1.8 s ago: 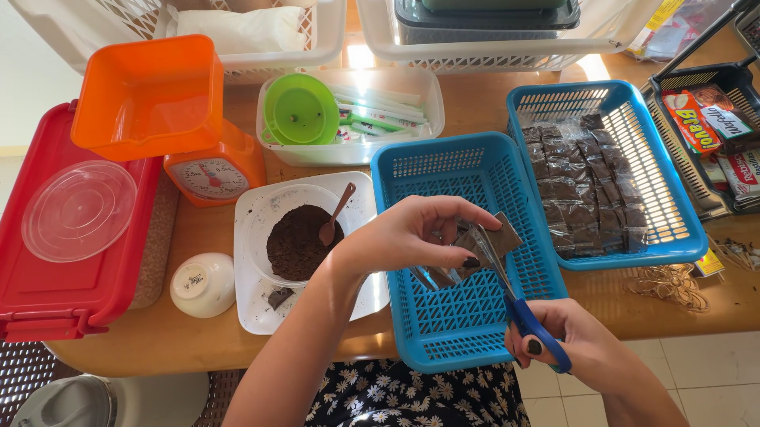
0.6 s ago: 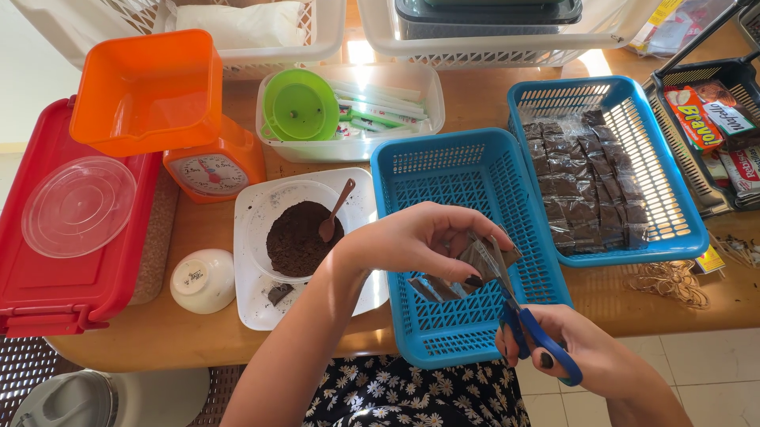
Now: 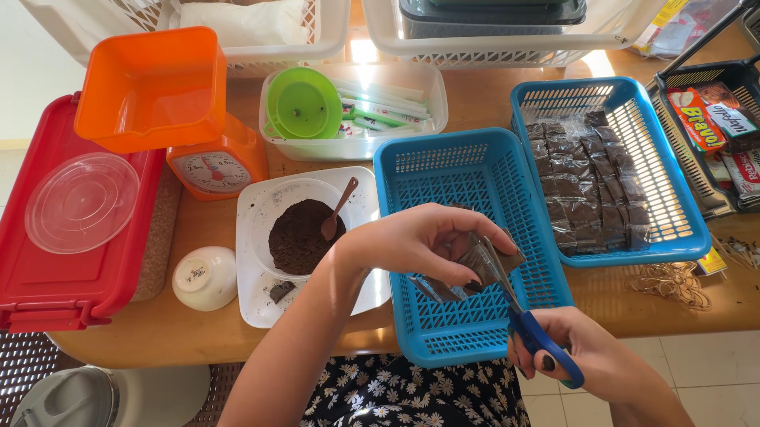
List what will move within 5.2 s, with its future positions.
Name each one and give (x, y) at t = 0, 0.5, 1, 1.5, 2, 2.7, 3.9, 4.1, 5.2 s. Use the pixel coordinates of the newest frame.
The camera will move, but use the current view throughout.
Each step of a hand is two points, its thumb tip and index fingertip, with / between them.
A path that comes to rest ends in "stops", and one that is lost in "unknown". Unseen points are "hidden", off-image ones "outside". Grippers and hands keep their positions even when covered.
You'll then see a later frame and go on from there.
blue-handled scissors: (519, 311) (519, 310) (518, 307) (515, 305) (511, 299) (549, 255) (595, 228) (592, 227) (528, 302)
strip of brown powder sachets: (465, 268) (470, 273) (472, 276) (471, 280) (472, 281) (466, 250) (495, 238) (493, 247) (471, 252)
left hand: (480, 282)/(515, 253) (485, 290)/(521, 262) (486, 291)/(522, 262) (485, 293)/(522, 266) (486, 292)/(523, 267) (478, 256)/(509, 224) (480, 252)/(497, 209) (475, 256)/(507, 230) (478, 258)/(504, 229)
right hand: (534, 356)/(523, 367) (533, 354)/(524, 366) (533, 354)/(522, 361) (531, 350)/(519, 358) (526, 343)/(512, 348) (537, 291)/(514, 291) (548, 264)/(530, 260) (546, 259)/(532, 256) (535, 347)/(532, 355)

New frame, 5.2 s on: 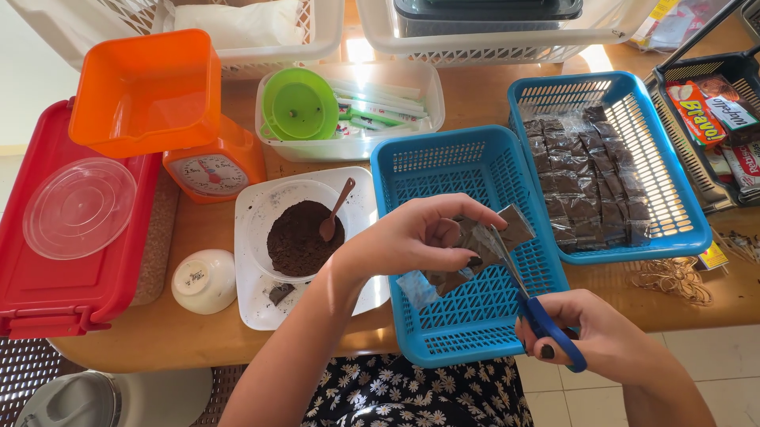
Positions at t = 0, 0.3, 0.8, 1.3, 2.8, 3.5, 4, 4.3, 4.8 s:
strip of brown powder sachets: (468, 251) (466, 254) (469, 257) (470, 262) (468, 274) (471, 282) (471, 286) (470, 286) (469, 295)
left hand: (475, 258)/(500, 228) (473, 262)/(500, 232) (471, 267)/(503, 237) (475, 273)/(506, 241) (477, 280)/(508, 256) (482, 291)/(513, 261) (487, 295)/(522, 265) (485, 296)/(521, 265) (490, 304)/(528, 274)
right hand: (534, 345)/(532, 352) (533, 345)/(534, 354) (536, 353)/(528, 355) (532, 354)/(521, 352) (526, 357)/(532, 362) (524, 365)/(525, 362) (530, 357)/(521, 357) (529, 353)/(525, 358) (526, 349)/(512, 347)

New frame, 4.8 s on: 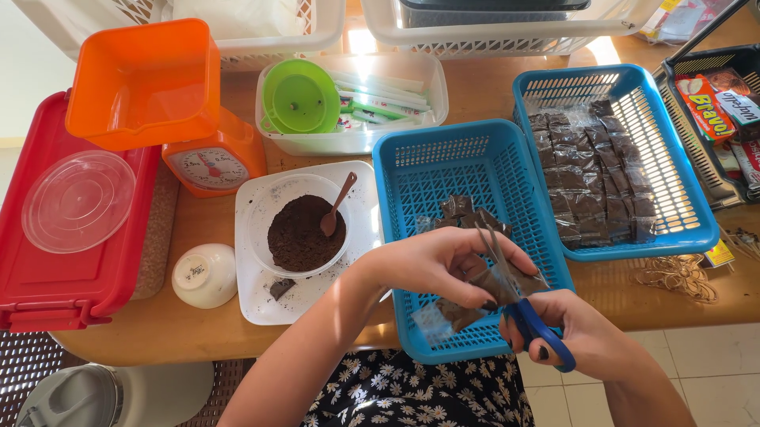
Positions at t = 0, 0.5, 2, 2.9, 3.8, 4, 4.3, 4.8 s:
blue-handled scissors: (517, 301) (558, 255) (526, 309) (520, 304) (520, 307) (521, 308) stops
strip of brown powder sachets: (473, 293) (465, 253) (478, 230) (477, 252) (480, 257) (477, 256) (478, 257) (482, 268)
left hand: (494, 302)/(533, 272) (479, 258)/(507, 211) (471, 244)/(498, 212) (472, 268)/(509, 239) (480, 279)/(512, 246) (476, 279)/(510, 243) (475, 279)/(511, 244) (475, 283)/(509, 250)
right hand: (529, 348)/(515, 345) (531, 299)/(517, 285) (527, 359)/(515, 348) (524, 357)/(516, 349) (521, 356)/(516, 353) (520, 358)/(530, 361) (516, 361)/(530, 363) (523, 361)/(526, 363)

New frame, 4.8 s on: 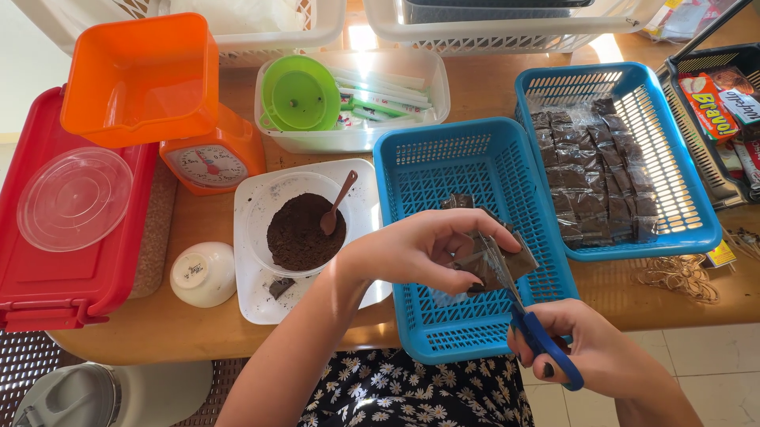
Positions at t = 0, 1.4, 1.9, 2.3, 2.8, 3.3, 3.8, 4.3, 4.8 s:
blue-handled scissors: (522, 313) (521, 297) (622, 274) (735, 254) (578, 210) (661, 163) (549, 206) (557, 208) (558, 219)
strip of brown powder sachets: (484, 268) (490, 290) (496, 240) (524, 248) (515, 235) (515, 235) hidden hidden hidden
strip of brown powder sachets: hidden hidden hidden hidden (567, 214) (590, 213) (511, 262) (485, 257) (482, 266)
left hand: (478, 283)/(513, 249) (491, 304)/(534, 271) (483, 232)/(498, 229) (537, 230)/(529, 218) (480, 241)/(485, 232) (513, 272)/(524, 246) (505, 260)/(493, 264) (485, 260)/(488, 228) (481, 262)/(511, 242)
right hand: (525, 362)/(528, 363) (531, 345)/(511, 346) (607, 304)/(582, 320) (669, 272)/(665, 264) (588, 230)/(583, 232) (623, 215)/(617, 200) (540, 250)/(524, 250) (525, 245)/(521, 244) (525, 251)/(522, 255)

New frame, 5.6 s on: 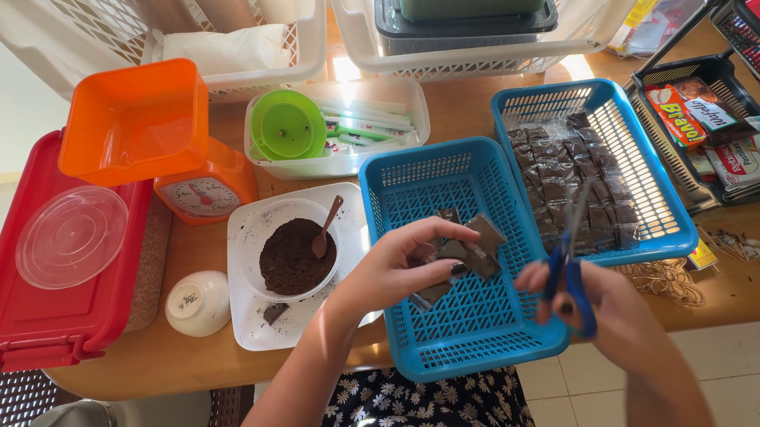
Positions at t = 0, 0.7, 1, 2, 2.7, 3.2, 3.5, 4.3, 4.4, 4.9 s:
blue-handled scissors: (563, 255) (522, 323) (517, 320) (510, 320) (510, 323) (506, 322) (508, 322) (512, 328) stops
strip of brown powder sachets: (458, 257) (455, 252) (457, 263) (456, 274) stops
left hand: (455, 265)/(475, 242) (454, 253)/(472, 237) (463, 270)/(483, 241) (463, 286)/(486, 252) stops
right hand: (556, 302)/(533, 293) (527, 370)/(521, 371) (518, 364)/(514, 370) (506, 361)/(516, 373) (510, 367)/(519, 378) (505, 363)/(513, 373) (506, 365)/(514, 374) (510, 372)/(517, 381) (514, 370)/(517, 382) (509, 369)/(526, 384)

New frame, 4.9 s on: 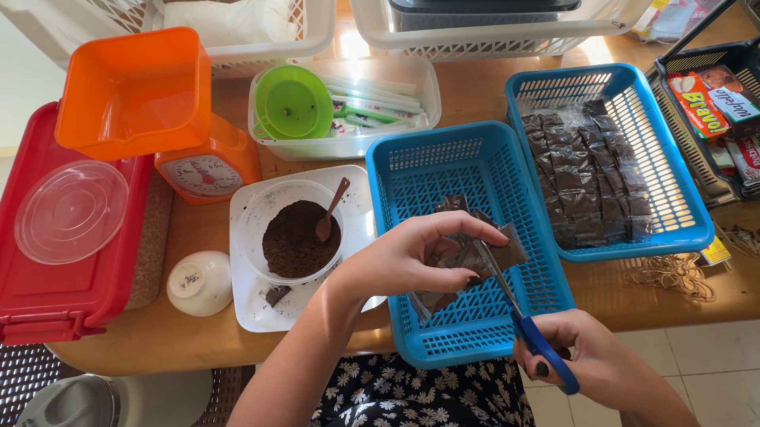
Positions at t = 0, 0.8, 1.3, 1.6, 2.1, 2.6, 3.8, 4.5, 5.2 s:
strip of brown powder sachets: (469, 266) (469, 266) (474, 273) (471, 272) (474, 277) (473, 277) (476, 283) (477, 290) (480, 296)
left hand: (473, 276)/(501, 243) (474, 279)/(503, 246) (476, 284)/(508, 254) (471, 281)/(505, 252) (478, 288)/(508, 255) (478, 290)/(504, 254) (484, 297)/(512, 257) (487, 304)/(518, 265) (492, 309)/(525, 275)
right hand: (516, 360)/(533, 375) (516, 358)/(533, 373) (523, 361)/(521, 370) (516, 368)/(531, 376) (528, 370)/(527, 375) (528, 368)/(527, 372) (524, 366)/(528, 376) (527, 366)/(524, 371) (525, 367)/(517, 366)

